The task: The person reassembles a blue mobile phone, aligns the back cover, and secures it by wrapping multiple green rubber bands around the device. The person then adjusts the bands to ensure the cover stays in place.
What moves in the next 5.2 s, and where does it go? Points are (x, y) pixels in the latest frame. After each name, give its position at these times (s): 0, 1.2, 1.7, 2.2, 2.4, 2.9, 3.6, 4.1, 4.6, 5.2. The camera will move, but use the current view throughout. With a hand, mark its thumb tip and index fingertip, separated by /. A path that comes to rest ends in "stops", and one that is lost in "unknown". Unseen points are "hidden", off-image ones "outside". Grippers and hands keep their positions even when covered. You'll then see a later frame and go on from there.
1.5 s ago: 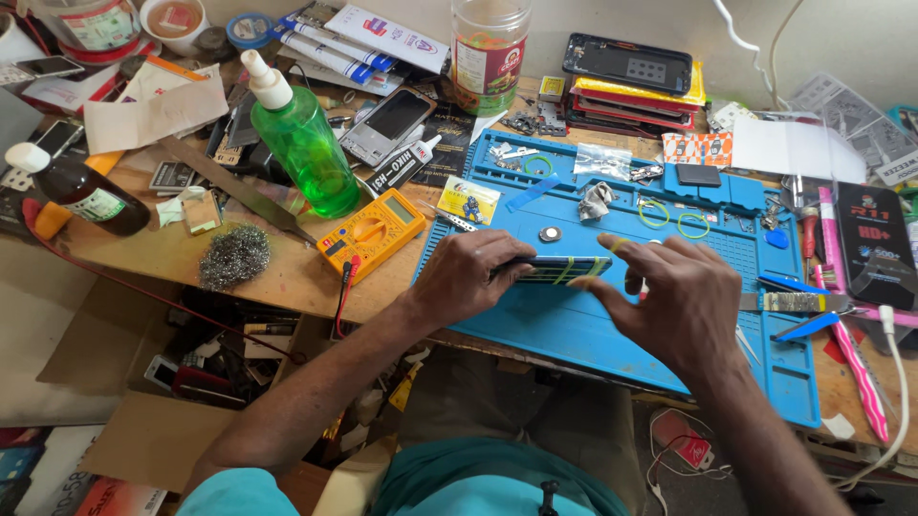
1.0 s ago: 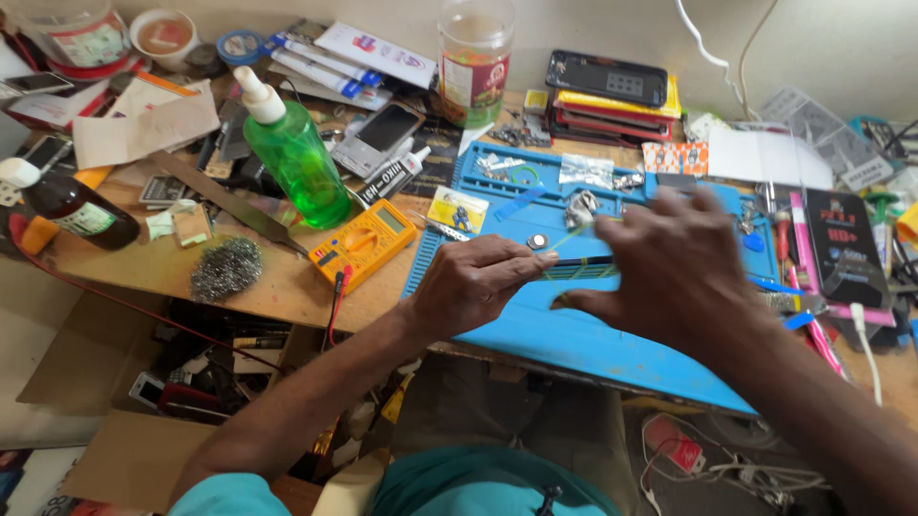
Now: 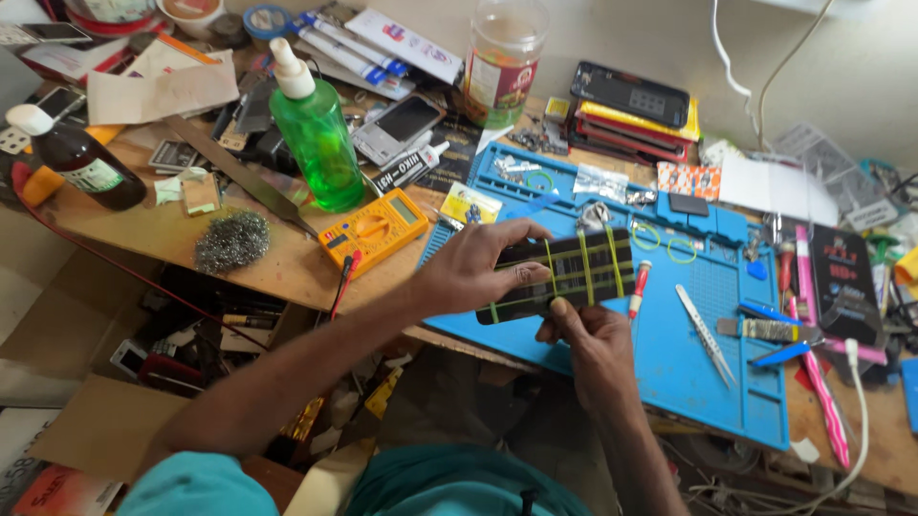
blue mobile phone: (554, 277) (562, 379) (543, 293) (554, 293) (560, 402) (536, 320) (557, 333) (551, 333) (556, 318) (553, 310)
green rubber band: (551, 277) (583, 381) (550, 367) (587, 388) (574, 404) (538, 357) (579, 402) (539, 337) (561, 320) (556, 309)
left hand: (545, 276)/(545, 244) (544, 363)/(546, 349) (533, 301)/(544, 281) (545, 321)/(550, 290) (524, 384)/(528, 363) (527, 330)/(541, 310) (533, 344)/(541, 316) (543, 348)/(548, 322) (557, 321)/(564, 303) (550, 296)/(563, 279)
right hand: (559, 306)/(547, 323) (679, 475)/(577, 394) (569, 472)/(569, 441) (748, 486)/(640, 407) (734, 450)/(600, 390) (553, 425)/(551, 413) (756, 464)/(630, 380) (534, 404)/(542, 371) (578, 354)/(594, 348) (600, 335)/(614, 319)

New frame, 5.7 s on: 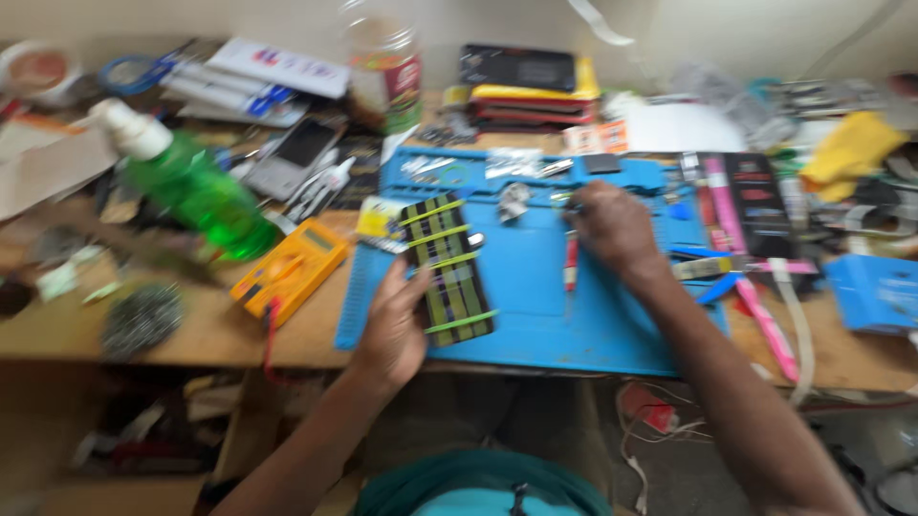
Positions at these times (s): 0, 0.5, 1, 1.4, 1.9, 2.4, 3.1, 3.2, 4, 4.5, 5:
blue mobile phone: (446, 271) (449, 259) (450, 263) (466, 267) (456, 273) (443, 256) (485, 275) (488, 281) (455, 280) (452, 288) (375, 272)
green rubber band: (547, 221) (533, 231) (520, 241) (539, 235) (584, 235) (592, 254) (512, 272) (490, 279) (462, 276) (464, 285) (528, 343)
left hand: (426, 266)/(432, 239) (422, 263)/(427, 238) (428, 265)/(431, 243) (407, 241)/(376, 195) (457, 252)/(467, 274) (436, 239)/(452, 270) (476, 281)/(486, 249) (477, 291)/(497, 255) (438, 256)/(444, 253) (447, 265)/(458, 265) (388, 267)/(395, 258)
right hand: (568, 216)/(576, 209) (563, 205)/(574, 204) (544, 247)/(536, 233) (527, 266)/(524, 226) (569, 240)/(554, 231) (587, 257)/(575, 250) (511, 295)/(526, 239) (493, 304)/(518, 251) (494, 298)/(487, 283) (490, 303)/(481, 302) (508, 367)/(519, 341)

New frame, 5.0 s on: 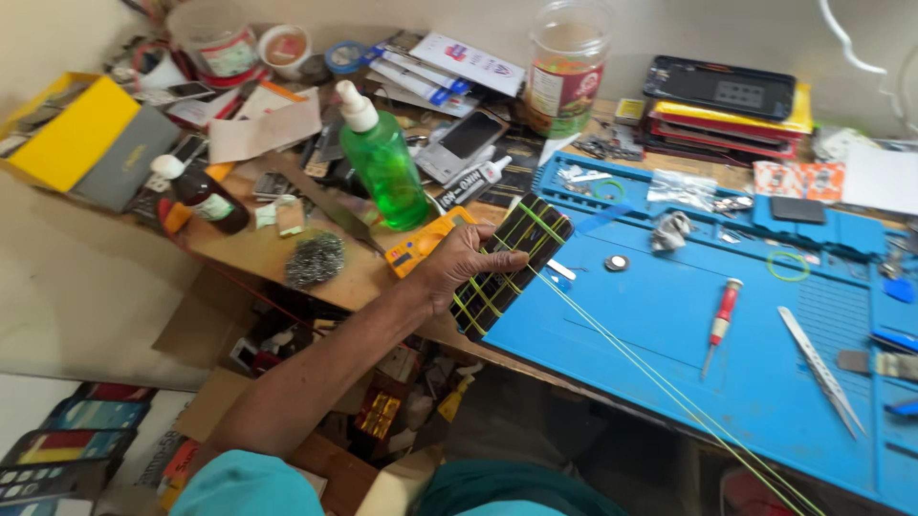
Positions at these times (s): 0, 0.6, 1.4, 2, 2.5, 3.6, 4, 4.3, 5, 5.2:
blue mobile phone: (508, 265) (523, 275) (548, 302) (537, 288) (585, 422) (588, 333) (621, 428) (588, 356) (595, 346) (598, 345)
green rubber band: (653, 380) (631, 357) (585, 381) (616, 405) (600, 423) (639, 422) (616, 397) (597, 375) (617, 329) (617, 328)
left hand: (523, 264)/(529, 258) (538, 291)/(541, 260) (550, 315)/(567, 294) (544, 299)/(552, 282) (573, 394)/(581, 378) (588, 353)/(596, 319) (572, 422)/(571, 391) (586, 374)/(604, 353) (610, 325)/(620, 322) (612, 326)/(620, 323)
right hand: (618, 398)/(636, 376) (852, 470)/(697, 374) (606, 504)/(615, 452) outside (700, 486)/(618, 416) outside/(717, 479) (607, 515)/(594, 423) (613, 440)/(617, 420) (642, 359)/(668, 351) (638, 353)/(665, 347)

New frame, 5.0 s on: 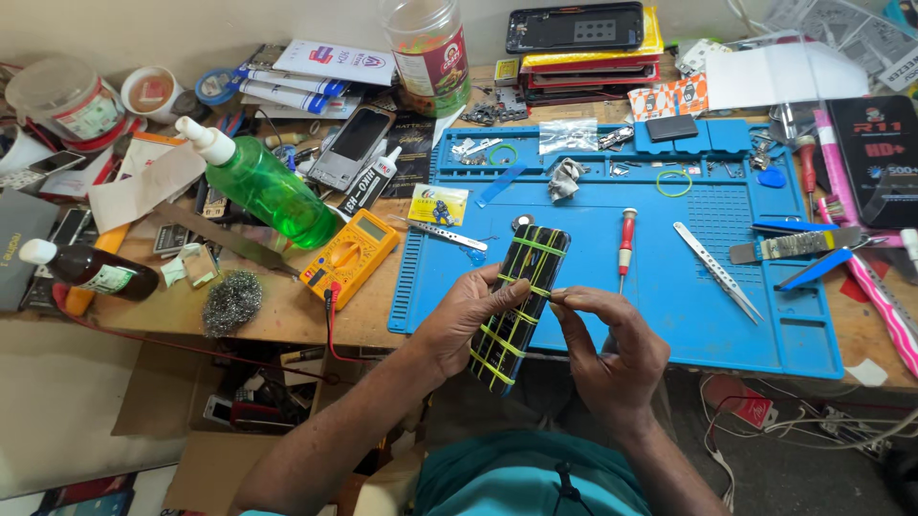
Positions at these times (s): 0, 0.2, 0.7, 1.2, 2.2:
blue mobile phone: (518, 308) (520, 307) (519, 309) (521, 310) (516, 279)
left hand: (523, 285)/(537, 278) (525, 285)/(538, 279) (522, 286)/(538, 279) (528, 294)/(541, 279) (483, 252)/(507, 241)
right hand: (558, 309)/(575, 296) (555, 305)/(572, 293) (576, 287)/(585, 261) (561, 293)/(562, 268) (546, 317)/(551, 277)

